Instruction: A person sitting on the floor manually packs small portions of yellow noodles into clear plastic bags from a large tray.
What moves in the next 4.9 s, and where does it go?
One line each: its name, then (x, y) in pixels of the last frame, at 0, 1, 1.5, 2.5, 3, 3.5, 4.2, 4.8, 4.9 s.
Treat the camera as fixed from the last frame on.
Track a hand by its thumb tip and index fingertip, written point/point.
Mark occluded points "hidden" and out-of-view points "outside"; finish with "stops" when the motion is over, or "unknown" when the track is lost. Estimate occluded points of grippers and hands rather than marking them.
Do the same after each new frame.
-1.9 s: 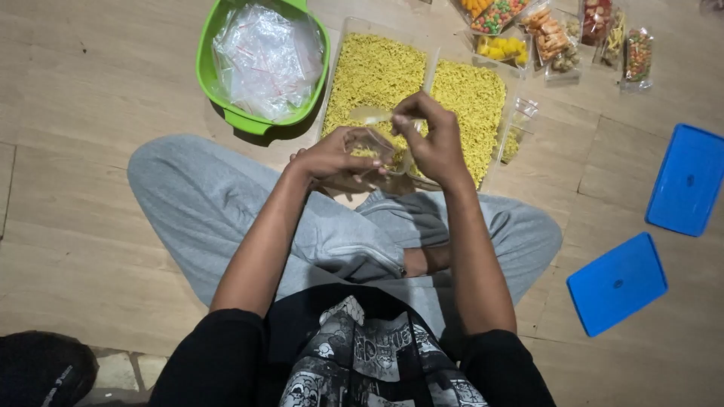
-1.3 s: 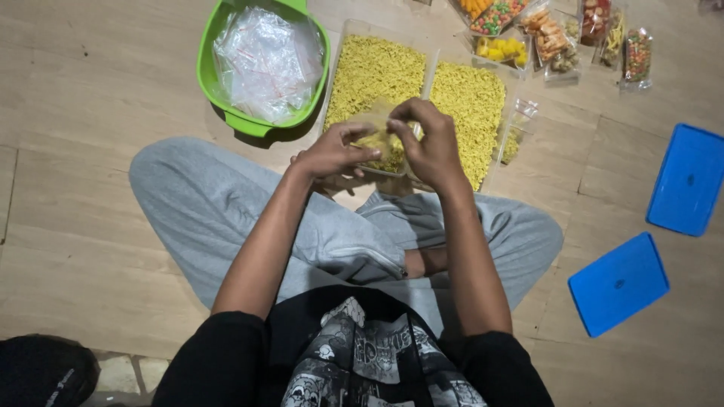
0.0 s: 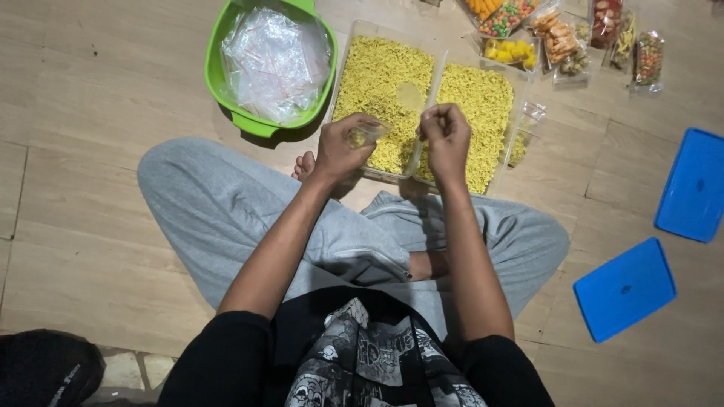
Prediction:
clear plastic spoon: (412, 98) (372, 131) (377, 116) (377, 142) (382, 142) (386, 134) (408, 115) (385, 142) (383, 143)
small clear plastic bag: (362, 138) (371, 149) (371, 152) (346, 130) (345, 132) (358, 135) (349, 130) (339, 125) (339, 126)
left hand: (375, 144)/(383, 125) (387, 167)/(379, 150) (384, 159)/(383, 149) (353, 128)/(350, 124) (349, 128)/(346, 125) (362, 134)/(359, 130) (370, 117)/(360, 110) (349, 99)/(340, 98) (351, 99)/(342, 99)
right hand: (428, 116)/(425, 116) (380, 145)/(384, 143) (384, 135)/(381, 132) (385, 141)/(384, 145) (394, 144)/(390, 147) (407, 136)/(401, 140) (427, 125)/(422, 123) (395, 146)/(393, 149) (392, 146)/(389, 149)

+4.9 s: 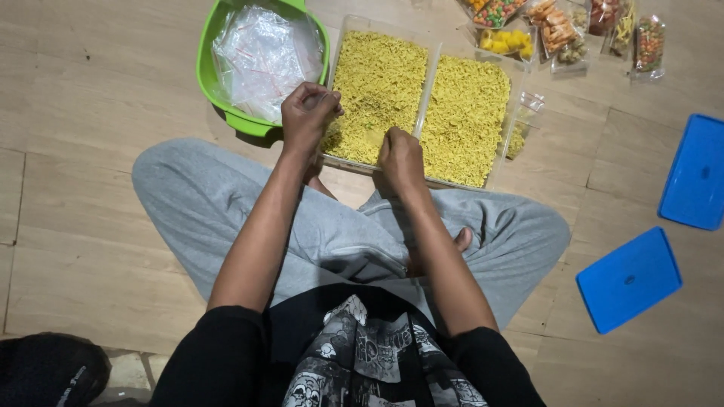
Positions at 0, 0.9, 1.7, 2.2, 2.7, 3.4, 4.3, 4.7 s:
clear plastic spoon: (377, 138) (368, 140) (386, 129) (376, 129) (400, 101) (381, 145) (367, 138) (365, 139)
small clear plastic bag: (329, 122) (326, 117) (355, 134) (358, 136) (346, 127) (347, 129) (325, 119) (317, 121)
left hand: (340, 94)/(331, 95) (342, 110)/(337, 106) (367, 130)/(364, 127) (362, 135)/(365, 124) (368, 110)/(360, 106) (367, 107)/(356, 102) (346, 110)/(342, 105) (333, 108)/(328, 102)
right hand: (385, 141)/(383, 144) (379, 140)/(374, 142) (410, 132)/(405, 133) (393, 131)/(391, 133) (421, 112)/(415, 112) (394, 149)/(391, 148) (376, 139)/(373, 143) (376, 139)/(372, 142)

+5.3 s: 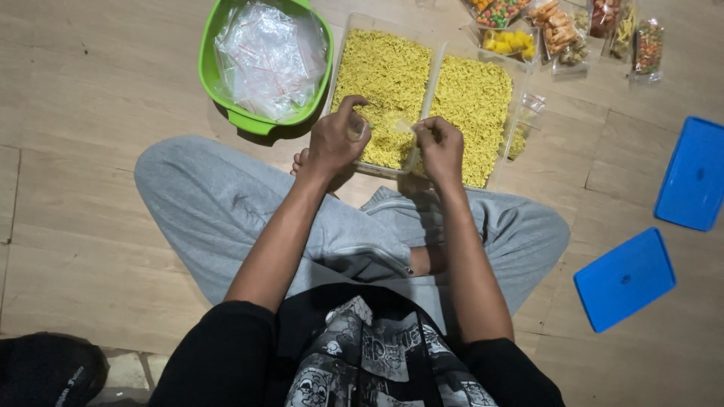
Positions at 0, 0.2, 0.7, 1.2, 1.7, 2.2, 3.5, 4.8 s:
clear plastic spoon: (398, 123) (388, 128) (406, 101) (385, 147) hidden hidden hidden (384, 147)
small clear plastic bag: (356, 130) (363, 132) (359, 131) (362, 134) (376, 147) (388, 123) (392, 134) (532, 152)
left hand: (365, 127)/(367, 104) (370, 133)/(373, 103) (371, 114)/(366, 94) (369, 107)/(364, 90) (384, 123)/(378, 87) (382, 142)/(372, 117) (384, 136)/(376, 103) (355, 123)/(366, 110)
right hand: (420, 128)/(414, 129) (411, 128)/(406, 129) (430, 115)/(423, 109) (394, 153)/(393, 147) (363, 153)/(373, 132) (374, 141)/(388, 127) (403, 117)/(400, 114) (529, 148)/(540, 139)

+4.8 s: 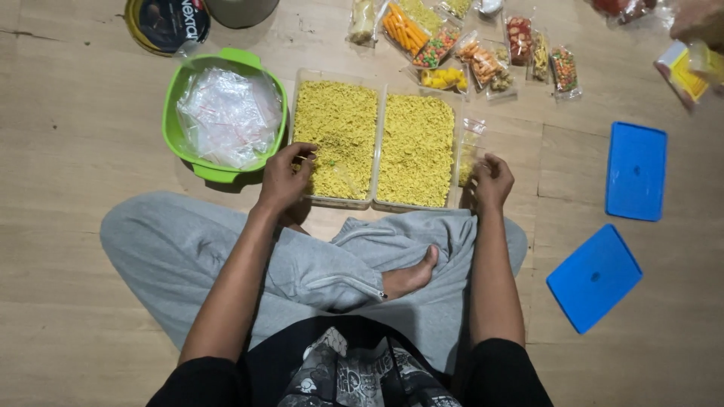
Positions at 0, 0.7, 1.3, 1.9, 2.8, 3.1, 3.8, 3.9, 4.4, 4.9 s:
small clear plastic bag: hidden hidden (234, 115) (329, 169) (337, 195) (342, 190) (344, 196) (344, 196) (341, 195) (330, 194)
left hand: (308, 160)/(317, 148) (254, 133)/(240, 103) (235, 113)/(237, 106) (329, 184)/(320, 152) (334, 181)/(336, 178) (329, 185)/(329, 182) (346, 206)/(349, 178) (348, 210)/(349, 183) (351, 218)/(349, 179) (346, 207)/(340, 179)
right hand: (477, 165)/(485, 155) (485, 169)/(502, 159) (460, 174)/(469, 160) (339, 205)/(352, 186) (344, 201)/(340, 197) (357, 195)/(352, 192) (343, 200)/(339, 207) (344, 201)/(340, 208) (346, 195)/(341, 208) (344, 185)/(334, 191)

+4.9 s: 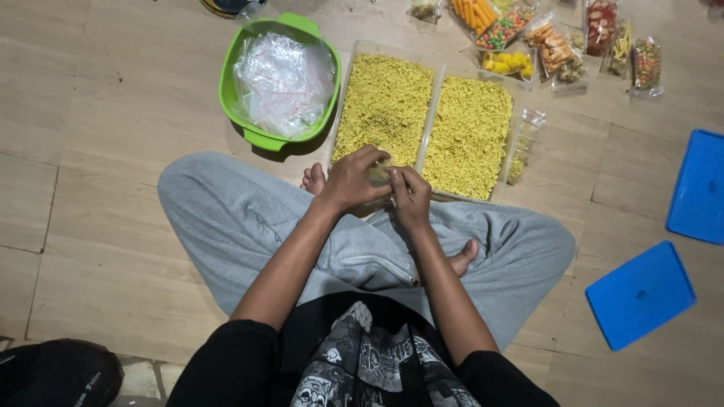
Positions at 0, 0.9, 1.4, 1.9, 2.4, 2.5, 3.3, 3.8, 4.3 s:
clear plastic spoon: hidden (386, 156) (395, 137) (379, 145) (382, 144) (384, 143) (385, 136) (394, 112) (394, 142)
small clear plastic bag: (379, 174) (354, 130) (349, 134) (350, 137) (351, 137) (352, 137) (363, 139) (356, 125) (358, 138)
left hand: (393, 189)/(390, 160) (368, 139)/(361, 112) (366, 143)/(355, 115) (365, 146)/(353, 120) (366, 150)/(355, 123) (366, 151)/(356, 123) (375, 152)/(368, 126) (376, 125)/(362, 100) (363, 113)/(376, 108)
right hand: (395, 166)/(383, 171) (391, 167)/(393, 160) (406, 148)/(404, 143) (384, 147)/(381, 150) (392, 147)/(388, 147) (397, 148)/(393, 147) (400, 139)/(397, 139) (411, 119)/(404, 112) (409, 152)/(406, 145)

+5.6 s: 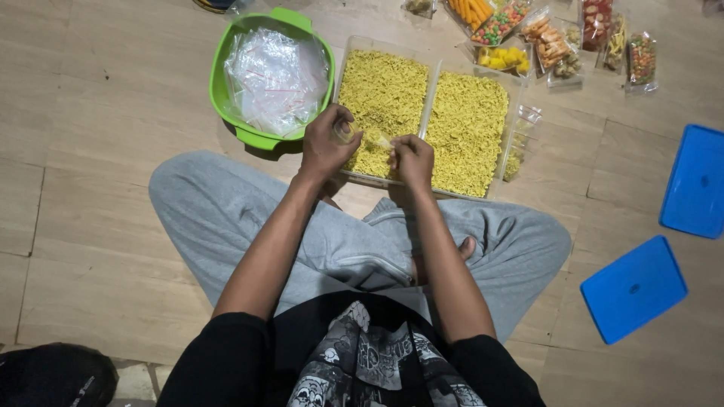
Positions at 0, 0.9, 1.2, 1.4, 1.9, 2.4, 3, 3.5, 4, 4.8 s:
clear plastic spoon: (380, 141) (408, 120) (392, 142) (394, 147) (378, 140) (372, 143) (369, 144) (385, 135) (406, 126) (373, 150)
small clear plastic bag: (344, 131) (356, 131) (351, 134) (349, 134) (337, 131) (338, 132) (338, 134) (363, 135) (350, 120) (333, 132)
left hand: (362, 136)/(353, 123) (374, 116)/(362, 105) (371, 123)/(367, 104) (363, 114)/(366, 94) (354, 135)/(351, 121) (352, 136)/(346, 120) (349, 139)/(346, 126) (371, 145)/(373, 111) (378, 117)/(362, 90) (355, 136)/(345, 121)
right hand: (398, 145)/(391, 143) (429, 134)/(421, 128) (407, 153)/(401, 147) (408, 151)/(404, 145) (390, 140)/(385, 140) (385, 144)/(380, 144) (387, 147)/(380, 145) (404, 137)/(398, 137) (424, 136)/(415, 131) (386, 146)/(378, 148)

